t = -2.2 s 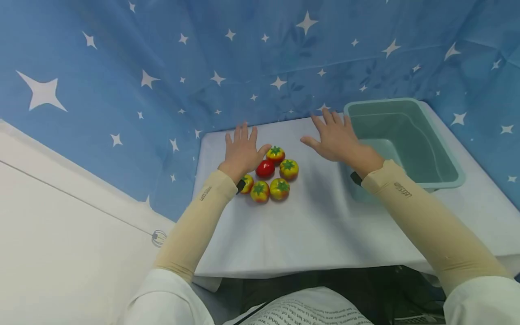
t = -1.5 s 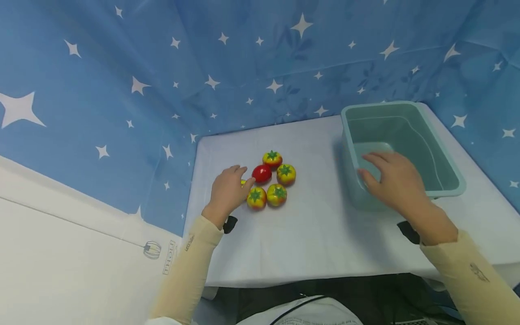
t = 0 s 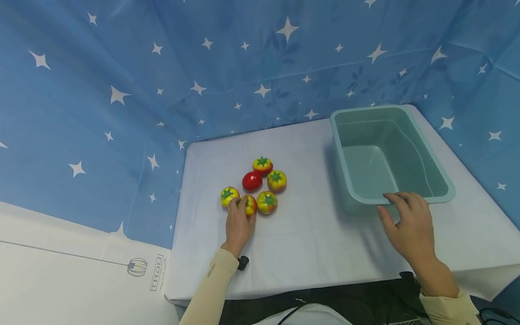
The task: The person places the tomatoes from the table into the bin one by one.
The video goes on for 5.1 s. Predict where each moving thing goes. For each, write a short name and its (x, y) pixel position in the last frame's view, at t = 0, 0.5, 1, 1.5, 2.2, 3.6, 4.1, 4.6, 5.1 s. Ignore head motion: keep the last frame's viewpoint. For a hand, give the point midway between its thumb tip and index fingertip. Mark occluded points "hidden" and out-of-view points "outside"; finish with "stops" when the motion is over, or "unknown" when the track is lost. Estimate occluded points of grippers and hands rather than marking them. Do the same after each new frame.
yellow-red tomato with green stem: (249, 205) (249, 205) (243, 196) (244, 177) (279, 144) (357, 146) (368, 148) (369, 174) (367, 189)
left hand: (254, 206) (254, 205) (250, 195) (250, 176) (287, 142) (366, 144) (379, 148) (378, 150) (348, 150)

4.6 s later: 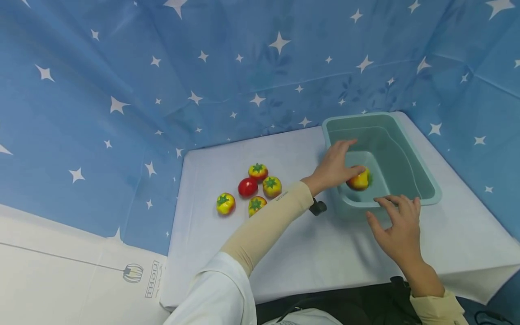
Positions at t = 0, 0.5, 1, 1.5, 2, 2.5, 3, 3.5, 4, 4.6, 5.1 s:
yellow-red tomato with green stem: (359, 178) (362, 191) stops
yellow-red tomato with green stem: (257, 205) (257, 205) (257, 205) (257, 205) (256, 206) (255, 206) (253, 184) (259, 168) (275, 154) (311, 146) (338, 149)
left hand: (367, 155) (338, 154) (270, 142) (260, 175) (265, 206) (263, 204) (260, 182) (268, 165) (284, 150) (318, 143) (344, 147)

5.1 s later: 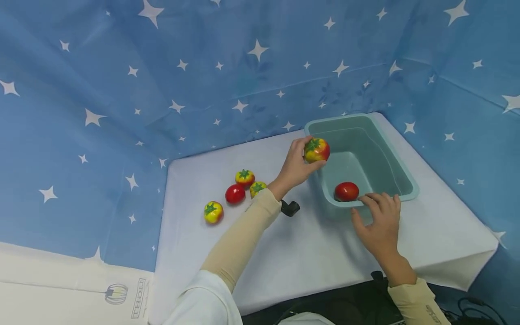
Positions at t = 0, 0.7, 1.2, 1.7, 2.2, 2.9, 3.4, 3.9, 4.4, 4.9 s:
yellow-red tomato with green stem: (317, 151) (336, 155) (336, 155) (324, 177) stops
yellow-red tomato with green stem: (214, 212) (214, 212) (214, 212) (214, 212) (214, 212) (214, 208) (214, 209) (216, 199) (228, 178) (251, 159)
left hand: (324, 148) (344, 153) (344, 152) (334, 151) (282, 161) (221, 200) (216, 207) (220, 197) (232, 175) (256, 155)
right hand: (363, 204) (362, 203) (362, 203) (361, 202) (354, 202) stops

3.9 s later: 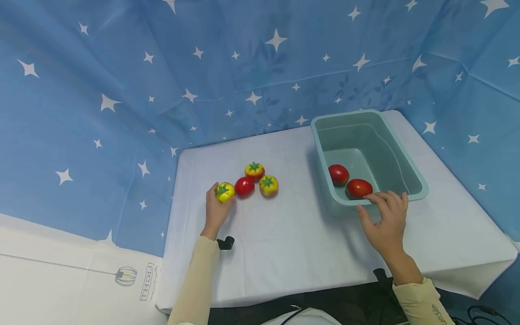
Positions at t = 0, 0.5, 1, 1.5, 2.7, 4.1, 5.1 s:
yellow-red tomato with green stem: (225, 191) (239, 171) (264, 154) (292, 148) (357, 173) (341, 190) (341, 190)
left hand: (230, 190) (244, 168) (269, 149) (301, 145) (365, 170) (279, 177) (282, 187)

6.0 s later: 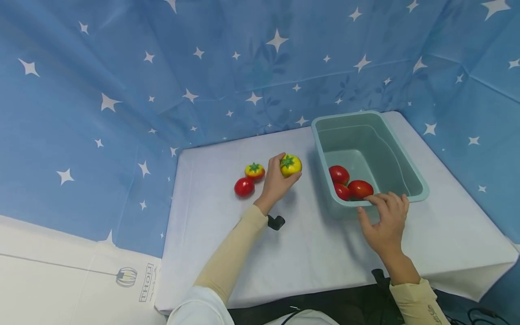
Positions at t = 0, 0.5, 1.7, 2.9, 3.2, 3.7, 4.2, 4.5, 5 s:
yellow-red tomato with green stem: (290, 165) (321, 156) (359, 174) (355, 198) stops
left hand: (297, 163) (328, 153) (370, 173) (324, 160) (292, 162) (260, 178) (247, 183) stops

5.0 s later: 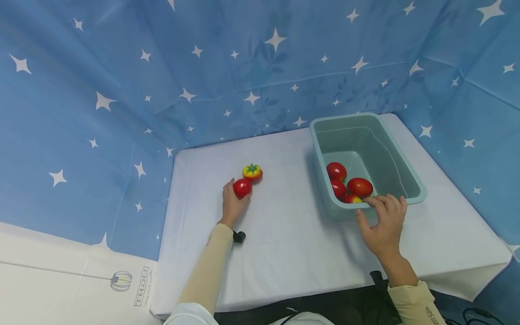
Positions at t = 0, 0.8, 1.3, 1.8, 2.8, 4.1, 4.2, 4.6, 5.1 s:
glossy red tomato: (242, 188) (242, 186) (246, 178) (256, 169) (304, 154) (355, 168) (355, 168) (345, 197) (345, 197)
left hand: (246, 187) (247, 185) (252, 177) (261, 168) (311, 153) (363, 168) (363, 168) (362, 163) (347, 159)

